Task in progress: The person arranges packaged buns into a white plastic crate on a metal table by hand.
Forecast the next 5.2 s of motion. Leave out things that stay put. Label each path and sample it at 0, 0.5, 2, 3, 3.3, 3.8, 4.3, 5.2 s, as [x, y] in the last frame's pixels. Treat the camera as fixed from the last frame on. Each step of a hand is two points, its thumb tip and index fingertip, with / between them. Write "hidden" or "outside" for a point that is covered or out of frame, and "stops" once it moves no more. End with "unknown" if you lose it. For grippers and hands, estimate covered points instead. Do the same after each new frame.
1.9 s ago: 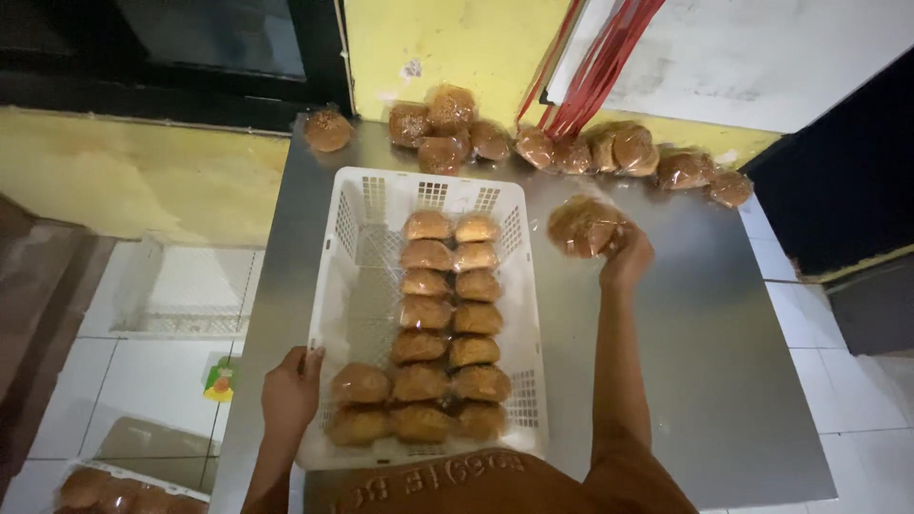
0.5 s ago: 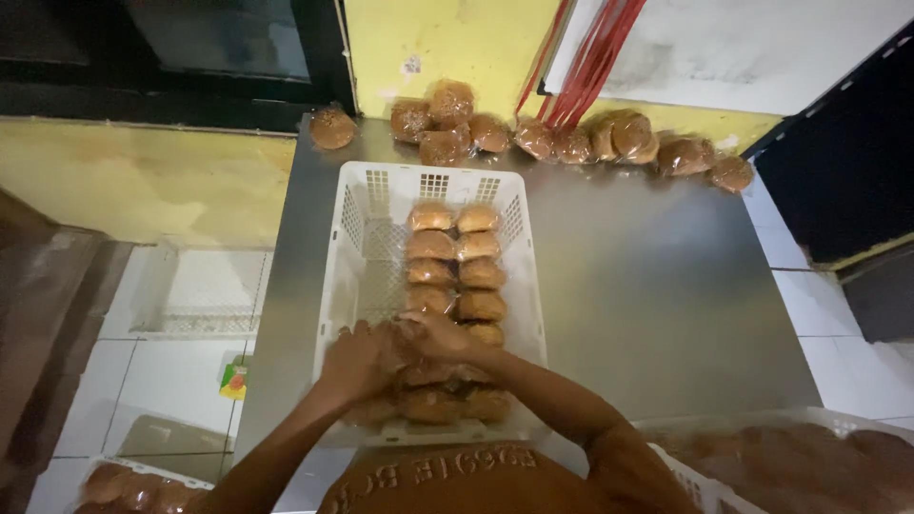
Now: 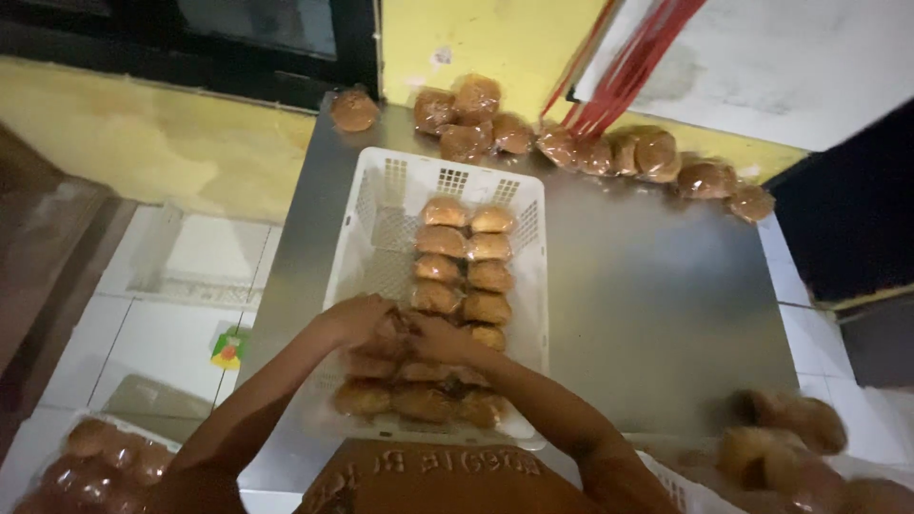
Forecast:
wrapped bun: hidden hidden [574, 372] [577, 364] [596, 360] [607, 325] [401, 294] [380, 301]
left hand: [378, 325]/[387, 313] [398, 336]/[388, 310] [402, 359]/[401, 318] [389, 332]/[392, 301] [386, 326]/[382, 298] [400, 319]/[396, 292] [382, 249]/[392, 237] [388, 310]/[391, 292]
right hand: [399, 338]/[398, 318] [403, 333]/[404, 316] [404, 355]/[393, 333] [538, 368]/[567, 345] [574, 359]/[611, 345] [631, 345]/[628, 334] [435, 282]/[416, 277] [397, 300]/[391, 293]

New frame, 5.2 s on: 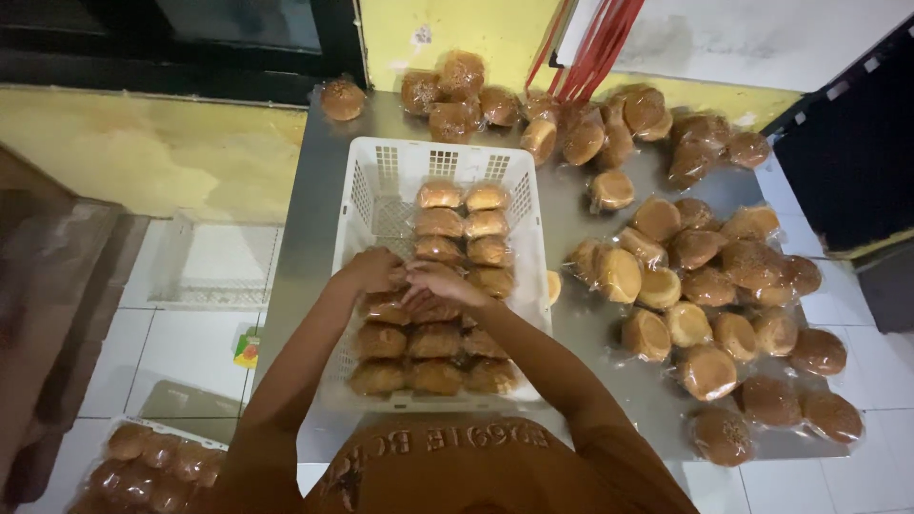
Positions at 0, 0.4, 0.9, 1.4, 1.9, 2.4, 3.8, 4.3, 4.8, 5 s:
wrapped bun: [553, 287] [553, 287] [556, 284] [559, 281] [562, 286] [585, 261] [393, 245] stops
left hand: [401, 287]/[402, 270] [399, 290]/[406, 265] [410, 294]/[403, 261] [426, 282]/[413, 263] [432, 286]/[405, 267] [398, 225]/[399, 224] [377, 205]/[376, 207] stops
right hand: [409, 275]/[403, 270] [414, 285]/[408, 269] [529, 211]/[525, 205] [549, 271]/[557, 256] [552, 290]/[565, 281] [579, 265]/[614, 248] [400, 261]/[398, 235] [409, 268]/[405, 244] [395, 376]/[388, 350] [395, 381]/[377, 352]

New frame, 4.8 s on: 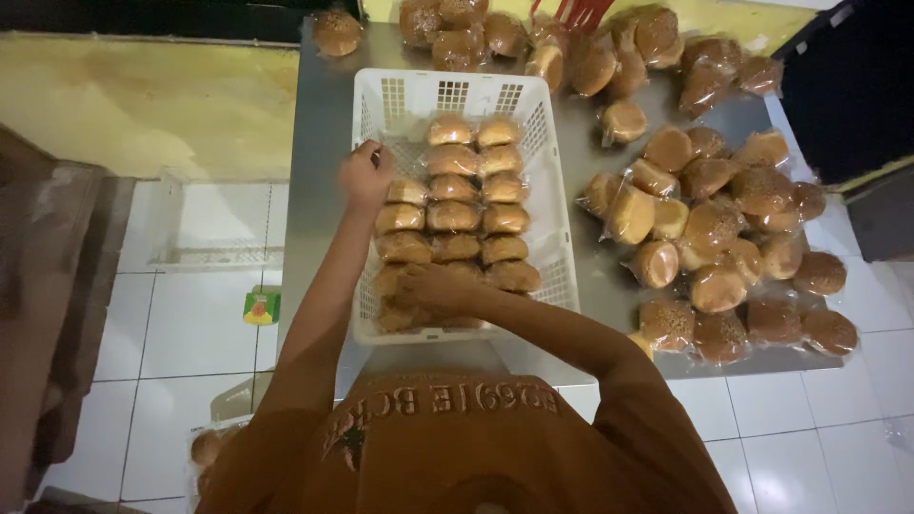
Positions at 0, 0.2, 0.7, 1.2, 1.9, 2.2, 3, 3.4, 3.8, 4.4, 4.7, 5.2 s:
wrapped bun: [630, 214] [630, 214] [630, 214] [630, 214] [629, 211] [642, 225] [483, 181] [406, 160] [406, 165] [405, 172] [409, 176] hidden
wrapped bun: [603, 194] [603, 194] [603, 194] [603, 194] [603, 194] [603, 194] [603, 194] [603, 194] [603, 194] [598, 188] [613, 147] [445, 138]
left hand: [385, 149]/[381, 149] [385, 149]/[380, 150] [382, 150]/[379, 150] [397, 197]/[400, 173] [393, 199]/[392, 181] [397, 201]/[390, 183] [479, 205]/[498, 165] [414, 153]/[417, 131] [409, 181]/[417, 149] [431, 190]/[420, 155] [434, 191]/[422, 158] [464, 179]/[441, 99]
right hand: [411, 324]/[402, 299] [412, 328]/[392, 301] [403, 274]/[395, 249] [403, 248]/[404, 215] [624, 228]/[675, 224] [645, 213]/[668, 219] [521, 180]/[522, 162] [588, 177]/[572, 170] [623, 192]/[624, 188] [577, 194]/[608, 171] [620, 165]/[610, 146] [472, 121]/[440, 117]

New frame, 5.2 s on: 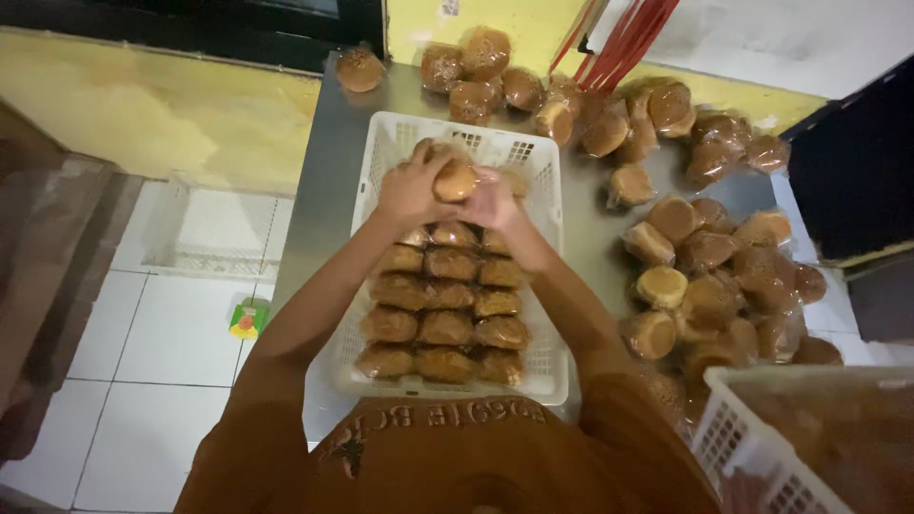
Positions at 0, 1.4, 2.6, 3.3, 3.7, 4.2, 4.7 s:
wrapped bun: [453, 178] [406, 183] [412, 180] [407, 173] [399, 175] [390, 188] [396, 190]
wrapped sesame bun: hidden hidden hidden [645, 264] [636, 270] [627, 268] [606, 226]
left hand: [467, 218]/[454, 142] [409, 197]/[399, 177] [418, 188]/[419, 169] [447, 204]/[439, 185] [449, 220]/[452, 202] [412, 193]/[410, 186] [438, 202]/[440, 193]
right hand: [481, 165]/[451, 157] [629, 188]/[647, 204] [618, 250]/[644, 238] [631, 256]/[643, 231] [620, 256]/[635, 242] [620, 245]/[628, 239] [652, 220]/[644, 225]

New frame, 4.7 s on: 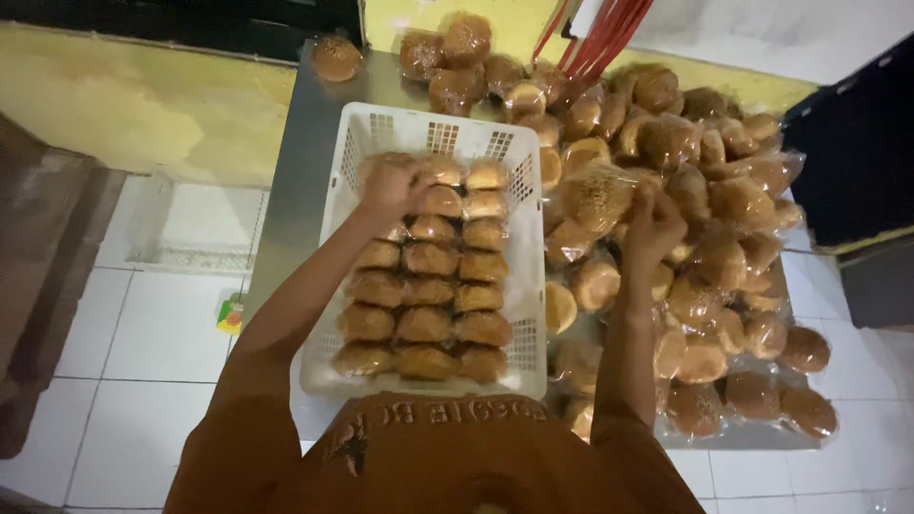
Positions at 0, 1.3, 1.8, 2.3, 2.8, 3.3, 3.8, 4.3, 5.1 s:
wrapped sesame bun: [596, 197] [501, 165] [492, 164] stops
wrapped sesame bun: [574, 363] [581, 359] [606, 277] [502, 236] [497, 212] [497, 211] [486, 209] stops
wrapped sesame bun: [558, 307] [558, 307] [558, 307] [558, 307] [558, 307] [558, 303] [590, 280] [493, 270] [487, 265]
left hand: [428, 181]/[430, 172] [509, 185]/[488, 135] [536, 228]/[530, 174] [501, 274]/[512, 206] [497, 248]/[504, 188] [489, 245]/[505, 193] [508, 301]/[526, 243] [496, 304]/[502, 232] [496, 298]/[499, 239]
right hand: [642, 191]/[635, 196] [547, 369]/[590, 339] [623, 293]/[619, 266] [526, 241]/[511, 234] [566, 301]/[582, 283] [536, 317]/[546, 290] [598, 287]/[600, 274] [513, 268]/[507, 261] [551, 299]/[594, 269]

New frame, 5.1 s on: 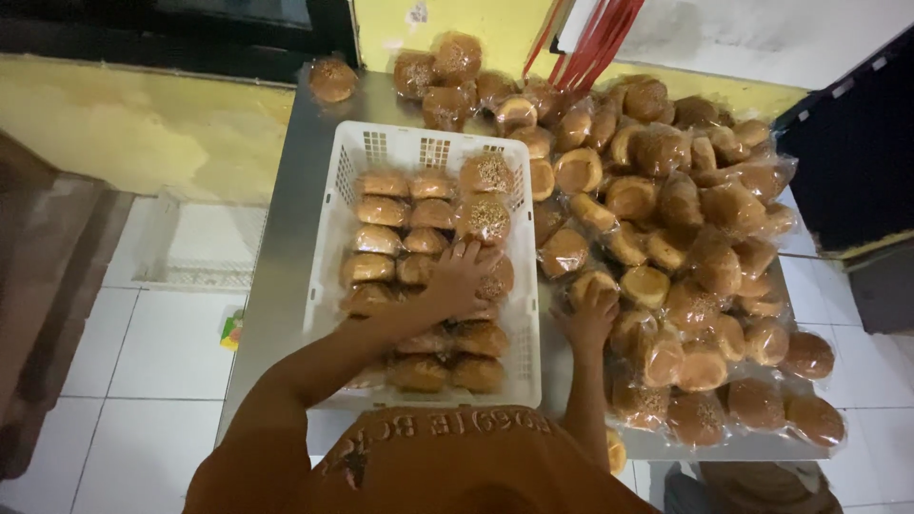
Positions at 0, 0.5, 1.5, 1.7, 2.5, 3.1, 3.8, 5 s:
wrapped sesame bun: [594, 291] [598, 285] [498, 322] [491, 324] stops
wrapped bun: [593, 213] [593, 213] [593, 213] [593, 213] [593, 213] [582, 227] [423, 155] [427, 168]
left hand: [498, 306]/[500, 247] [491, 322]/[492, 249] [505, 368]/[487, 291] [491, 360]/[475, 296] [483, 362]/[453, 298] [324, 323]/[291, 302] [321, 319]/[312, 299] [318, 314]/[316, 292]
right hand: [553, 308]/[596, 277] [583, 287]/[611, 277] [528, 309]/[533, 289] [498, 319]/[510, 294] [546, 255]/[557, 243] [566, 230]/[594, 211] [404, 152]/[419, 119] [563, 212]/[572, 190]

